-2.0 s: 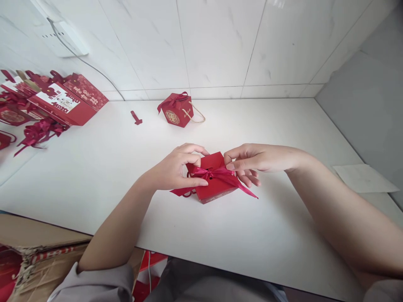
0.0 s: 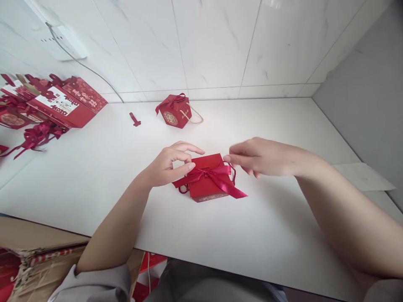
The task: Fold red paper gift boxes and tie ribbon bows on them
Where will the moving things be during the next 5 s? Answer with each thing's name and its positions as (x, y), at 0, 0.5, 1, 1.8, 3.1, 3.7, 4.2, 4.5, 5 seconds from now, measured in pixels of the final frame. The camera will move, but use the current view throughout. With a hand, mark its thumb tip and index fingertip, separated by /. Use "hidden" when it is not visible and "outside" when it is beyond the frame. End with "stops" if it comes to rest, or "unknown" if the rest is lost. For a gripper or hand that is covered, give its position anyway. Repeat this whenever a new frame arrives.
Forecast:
red hexagonal gift box with satin ribbon and red cord handle: (209, 178) (206, 179) (207, 178) (206, 178) (208, 177) (209, 181) (203, 182) (194, 180) (197, 178)
left hand: (194, 164)/(186, 176) (200, 168)/(183, 177) (200, 165)/(184, 176) (200, 181)/(183, 176) (202, 183)/(181, 177) (206, 174)/(182, 178) (202, 173)/(180, 175) (195, 162)/(173, 168) (197, 168)/(176, 167)
right hand: (224, 166)/(240, 173) (230, 196)/(246, 202) (239, 185)/(245, 190) (218, 186)/(224, 184) (215, 161)/(228, 169) (214, 163)/(224, 176) (216, 140)/(216, 163) (214, 143)/(212, 165) (217, 137)/(211, 149)

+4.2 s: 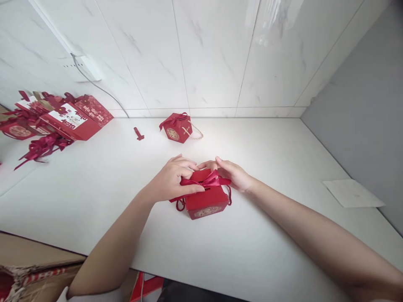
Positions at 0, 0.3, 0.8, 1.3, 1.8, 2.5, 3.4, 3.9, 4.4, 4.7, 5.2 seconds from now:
red hexagonal gift box with satin ribbon and red cord handle: (205, 195) (197, 194) (200, 192) (198, 191) (199, 188) (197, 188) (194, 187) (200, 172) (180, 171) (182, 171) (181, 176)
left hand: (205, 187)/(183, 188) (198, 177)/(177, 181) (200, 182)/(179, 181) (198, 180)/(178, 181) (200, 177)/(178, 180) (191, 179)/(186, 164) (185, 211)/(174, 210) (193, 186)/(189, 195) (172, 154)/(172, 150) (175, 154)/(175, 163) (181, 170)/(173, 172)
right hand: (217, 156)/(217, 178) (216, 159)/(214, 179) (219, 154)/(213, 164) (218, 190)/(231, 193) (194, 218)/(203, 233) (212, 156)/(212, 163) (207, 189)/(211, 199) (218, 196)/(211, 198) (204, 174)/(197, 164) (198, 179)/(193, 162) (194, 198)/(190, 194)

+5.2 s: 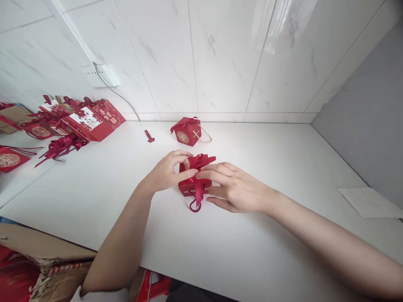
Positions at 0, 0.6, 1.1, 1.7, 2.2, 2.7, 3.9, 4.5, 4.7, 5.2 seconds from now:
red hexagonal gift box with satin ribbon and red cord handle: (195, 177) (195, 178) (198, 181) (197, 182) (196, 182) (198, 186) (204, 185) (202, 187) (202, 188) (205, 191)
left hand: (195, 171)/(187, 173) (184, 171)/(187, 174) (194, 169)/(188, 177) (198, 182)/(186, 187) (195, 168)/(187, 186) (195, 181)/(180, 186) (199, 189)/(189, 181) (193, 175)/(184, 183) (196, 177)/(183, 187) (201, 174)/(183, 187)
right hand: (209, 199)/(203, 195) (215, 200)/(202, 197) (225, 192)/(222, 195) (213, 196)/(224, 208) (202, 217)/(185, 198) (222, 194)/(224, 204) (228, 211)/(232, 214) (216, 183)/(223, 181) (213, 202)/(213, 192) (224, 182)/(228, 190)

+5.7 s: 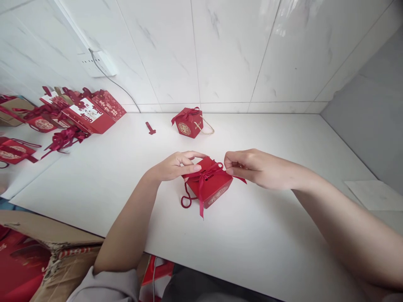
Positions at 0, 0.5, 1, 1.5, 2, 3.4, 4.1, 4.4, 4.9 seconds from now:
red hexagonal gift box with satin ribbon and red cord handle: (207, 182) (207, 183) (207, 183) (207, 183) (205, 184) (206, 180) (206, 182) (205, 179) (203, 172)
left hand: (202, 167)/(187, 181) (198, 173)/(186, 182) (200, 174)/(187, 180) (201, 175)/(186, 181) (203, 173)/(191, 183) (200, 164)/(189, 176) (203, 183)/(194, 180) (202, 177)/(188, 174) (202, 170)/(187, 164)
right hand: (230, 170)/(238, 176) (227, 174)/(246, 183) (229, 177)/(231, 184) (222, 173)/(240, 187) (215, 185)/(231, 195) (243, 179)/(264, 188) (215, 179)/(199, 168) (212, 187)/(203, 151) (208, 187)/(203, 155)

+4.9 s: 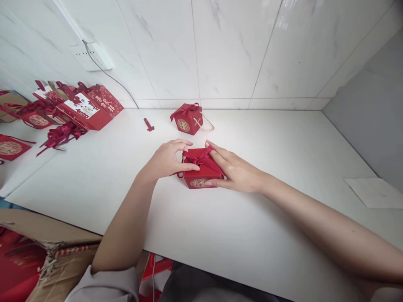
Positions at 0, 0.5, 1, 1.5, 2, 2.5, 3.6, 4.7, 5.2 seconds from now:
red hexagonal gift box with satin ribbon and red cord handle: (202, 169) (202, 167) (203, 167) (239, 192) (246, 192) (250, 181) (240, 176) (246, 185) (245, 191)
left hand: (201, 168)/(186, 162) (198, 159)/(190, 152) (197, 153)/(189, 157) (229, 190)/(226, 186) (222, 177)/(218, 181) (188, 165)/(183, 170) (223, 171)/(218, 175) (227, 178)/(224, 190) (224, 183)/(218, 195)
right hand: (207, 185)/(203, 152) (208, 182)/(204, 152) (213, 178)/(207, 148) (274, 192)/(269, 191) (273, 188)/(272, 195) (307, 176)/(301, 183) (266, 162)/(270, 181) (271, 182)/(265, 198) (274, 187)/(276, 203)

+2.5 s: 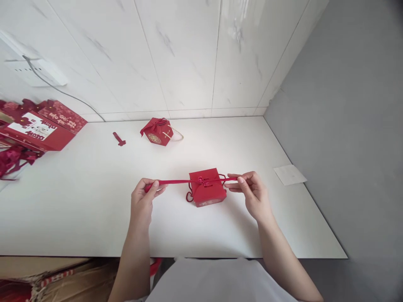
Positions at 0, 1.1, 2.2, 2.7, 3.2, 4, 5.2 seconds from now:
red hexagonal gift box with satin ribbon and red cord handle: (207, 187) (201, 184) (204, 190) (205, 194) (205, 200) (208, 184) (209, 183)
left hand: (160, 182)/(157, 185) (188, 182)/(185, 185) (191, 188)/(190, 197) (190, 191)/(186, 201) (180, 202)/(178, 209) (202, 179)/(203, 184) (203, 180)/(202, 184)
right hand: (240, 178)/(240, 183) (216, 172)/(222, 183) (218, 187)/(217, 198) (222, 189)/(226, 199) (223, 195)/(225, 205) (226, 181)/(219, 184) (227, 181)/(221, 182)

